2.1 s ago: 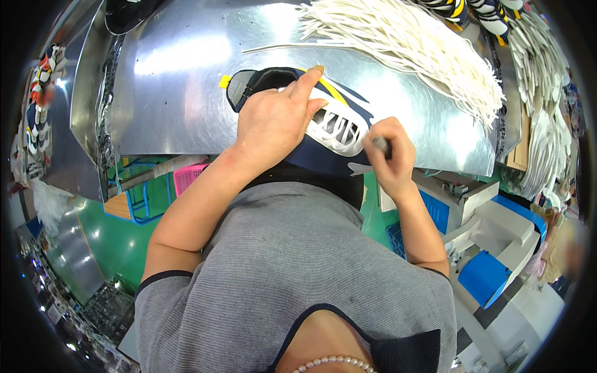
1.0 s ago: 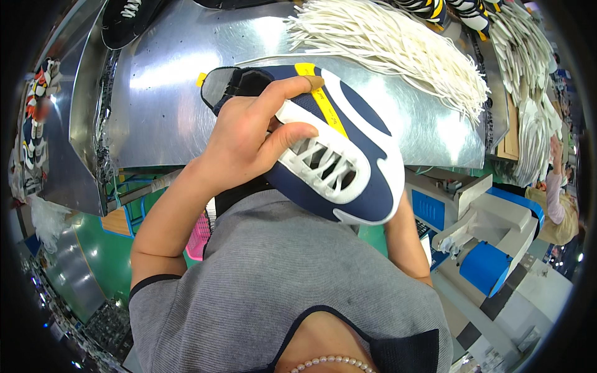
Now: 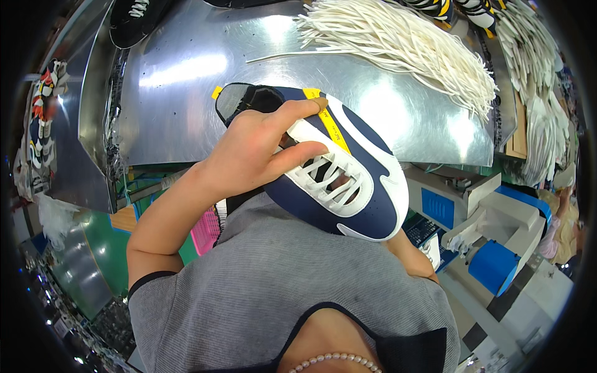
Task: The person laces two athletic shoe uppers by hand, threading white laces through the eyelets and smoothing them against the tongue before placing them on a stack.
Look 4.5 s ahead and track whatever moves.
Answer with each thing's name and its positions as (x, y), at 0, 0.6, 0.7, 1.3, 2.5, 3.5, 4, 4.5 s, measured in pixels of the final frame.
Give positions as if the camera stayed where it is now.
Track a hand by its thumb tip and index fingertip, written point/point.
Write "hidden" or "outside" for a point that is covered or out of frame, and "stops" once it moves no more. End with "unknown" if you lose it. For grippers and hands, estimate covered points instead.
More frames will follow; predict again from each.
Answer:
navy and white shoe upper: (317, 163) (325, 163) (327, 166) (329, 164) (328, 114) (328, 121) (324, 130) (337, 130)
white shoelace: (329, 179) (337, 176) (336, 179) (341, 182) (336, 141) (328, 154) (324, 160) (346, 160)
small lacing awl: hidden hidden hidden hidden (384, 116) (374, 129) (381, 135) (387, 141)
left hand: (312, 153)/(320, 108) (323, 152)/(328, 111) (323, 151)/(326, 113) (331, 154)/(339, 118) (324, 145)/(328, 133) (320, 154)/(319, 148) (302, 171)/(297, 168) (301, 150)/(301, 124)
right hand: (363, 168)/(347, 152) (357, 159)/(341, 145) (356, 158)/(340, 144) (355, 154)/(338, 139) (373, 118)/(359, 102) (365, 132)/(347, 113) (376, 139)/(351, 120) (387, 143)/(356, 127)

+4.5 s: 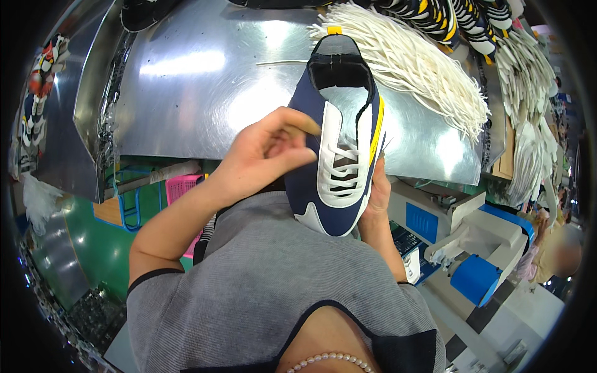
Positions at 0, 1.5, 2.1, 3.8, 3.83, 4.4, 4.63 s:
navy and white shoe upper: (336, 140) (343, 162) (356, 160) (365, 165) (366, 164) (362, 155) (360, 159)
white shoelace: (342, 170) (354, 192) (371, 197) (387, 203) (390, 203) (390, 202) (383, 204)
small lacing awl: (382, 154) (389, 181) (379, 174) (385, 151) (387, 149) (366, 184) (363, 174)
left hand: (306, 156)/(307, 131) (299, 163)/(311, 136) (308, 165)/(321, 138) (317, 168)/(327, 138) (317, 168)/(328, 139) (319, 157)/(325, 128) (323, 163)/(322, 130)
right hand: (383, 156)/(354, 139) (375, 188)/(373, 176) (365, 185)/(357, 181) (365, 156)/(365, 153) (365, 153)/(365, 152) (353, 170)/(365, 162) (358, 173)/(367, 167)

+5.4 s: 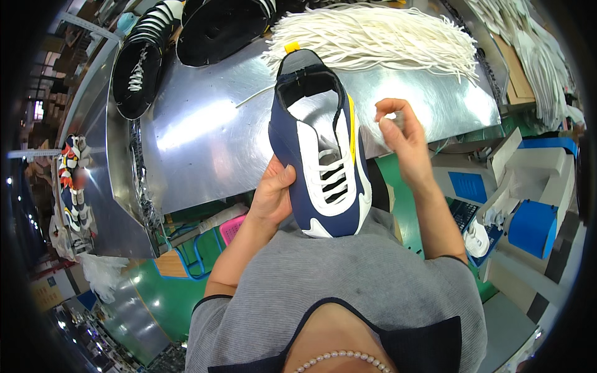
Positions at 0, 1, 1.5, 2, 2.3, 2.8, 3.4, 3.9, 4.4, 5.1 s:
navy and white shoe upper: (319, 149) (264, 136) (247, 152) (129, 94) (135, 86) stops
white shoelace: (332, 177) (279, 149) (261, 175) (125, 92) (134, 86) stops
small lacing awl: (395, 119) (353, 119) (299, 161) (300, 109) (278, 100) (258, 142) (258, 112) (256, 107) (262, 129) (251, 134)
navy and white shoe upper: (220, 34) (220, 34) (220, 34) (220, 34) (220, 34) (138, 67) (187, 146) (200, 133) (208, 126) (206, 147)
white shoelace: hidden hidden (288, 99) (288, 99) (281, 100) (279, 141) (289, 170) (288, 177) (264, 151) (281, 178)
left hand: (290, 167)/(302, 135) (247, 148)/(256, 124) (245, 165)/(250, 134) (146, 90)/(146, 68) (191, 73)/(174, 63) (151, 82)/(135, 77) (182, 159)/(177, 149) (198, 119)/(233, 123) (220, 125)/(237, 121) (237, 140)/(235, 129)
right hand: (378, 123)/(378, 112) (330, 125)/(327, 115) (284, 180)/(280, 172) (298, 114)/(290, 102) (279, 102)/(276, 97) (252, 155)/(258, 147) (244, 118)/(246, 123) (240, 113)/(241, 112) (245, 134)/(246, 135) (253, 135)/(257, 122)

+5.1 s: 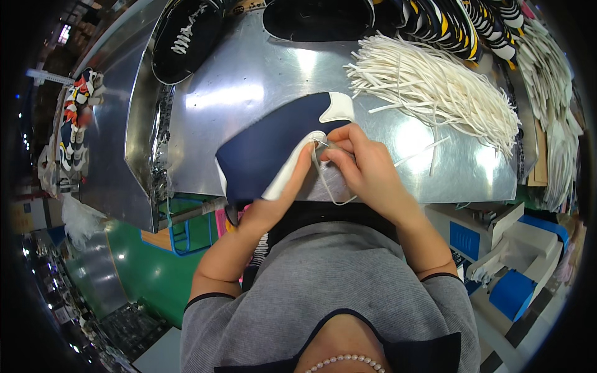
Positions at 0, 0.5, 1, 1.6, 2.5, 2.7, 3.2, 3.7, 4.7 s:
small lacing awl: (324, 149) (390, 118) (364, 102) (344, 179) (368, 129) (363, 115) (358, 164) (370, 156) (396, 140)
navy and white shoe upper: (280, 149) (285, 151) (276, 138) (267, 74) (324, 153) (327, 148) (336, 147) (345, 145) (310, 159)
white shoelace: (334, 200) (341, 210) (341, 194) (276, 125) (343, 151) (338, 145) (334, 130) (331, 124) (341, 183)
left hand: (310, 150)/(308, 137) (305, 159)/(306, 152) (294, 170)/(289, 156) (241, 118)/(232, 105) (318, 156)/(317, 138) (340, 156)/(321, 153) (338, 141)/(317, 147) (334, 164)/(340, 150) (341, 171)/(337, 175)
right hand: (327, 152)/(334, 138) (361, 129)/(370, 101) (338, 110)/(347, 93) (332, 190)/(338, 183) (345, 129)/(344, 120) (343, 114)/(344, 103) (350, 165)/(356, 163) (340, 156)/(348, 150) (365, 145)/(385, 126)

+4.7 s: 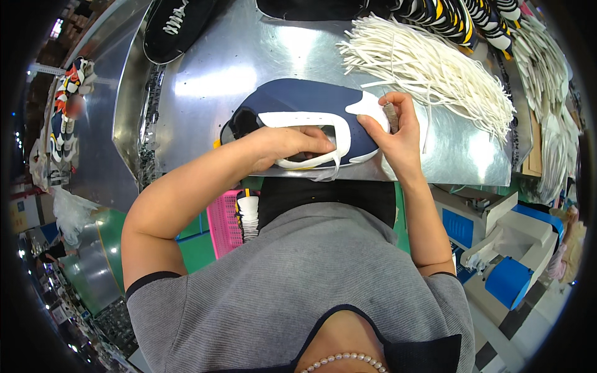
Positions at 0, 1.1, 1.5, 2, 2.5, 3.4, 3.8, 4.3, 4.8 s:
small lacing awl: (391, 116) (386, 119) (394, 115) (351, 111) (416, 90) (351, 111) (364, 127) (356, 108) (348, 90)
navy and white shoe upper: (303, 126) (330, 126) (336, 108) (326, 97) (333, 104) (315, 110) (317, 113) stops
white shoelace: (334, 160) (332, 159) (252, 110) (321, 136) (358, 139) (340, 149) (346, 149) (335, 149) (343, 139)
left hand: (335, 146)/(330, 151) (268, 116)/(267, 115) (161, 95)/(160, 93) (301, 111)/(298, 110) (324, 112)/(322, 111) (328, 109)/(321, 107) (328, 112)/(323, 105) (325, 115)/(322, 119) (328, 110)/(322, 97)
right hand: (359, 119)/(380, 102) (362, 119)/(374, 111) (375, 111)/(385, 103) (340, 108)/(355, 108) (405, 86)/(396, 82) (335, 116)/(348, 99) (354, 121)/(358, 118) (336, 122)/(341, 114) (347, 94)/(352, 88)

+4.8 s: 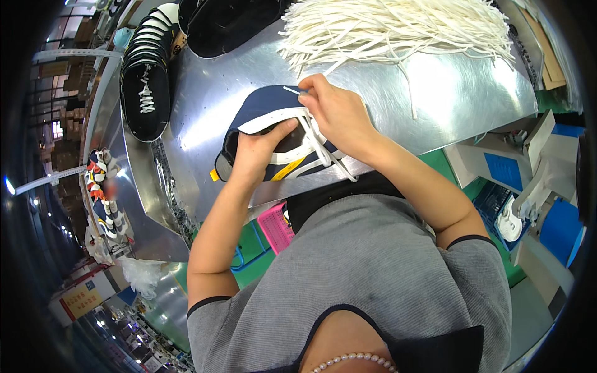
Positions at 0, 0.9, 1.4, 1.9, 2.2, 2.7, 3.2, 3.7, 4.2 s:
small lacing awl: (302, 94) (324, 146) (328, 149) (332, 152) (321, 148) (305, 142) (335, 76) (319, 123) (318, 138)
navy and white shoe upper: (285, 133) (289, 137) (297, 134) (296, 133) (299, 133) (298, 139) (301, 146) (290, 153) (290, 151)
white shoelace: (319, 145) (302, 136) (303, 129) (322, 139) (313, 129) (327, 175) (316, 143) (319, 154) (319, 156)
left hand: (294, 123)/(287, 110) (295, 153)/(277, 147) (311, 159)/(302, 146) (309, 152)/(285, 138) (315, 157)/(302, 147) (312, 164)/(297, 163) (315, 172)/(292, 152) (297, 143)/(277, 128) (296, 147)/(275, 127)
right hand: (302, 99)/(306, 90) (321, 150)/(320, 134) (313, 152)/(319, 135) (329, 157)/(336, 143) (322, 150)/(328, 137) (314, 150)/(306, 142) (309, 91)/(295, 78) (303, 132)/(306, 120) (316, 141)/(322, 131)

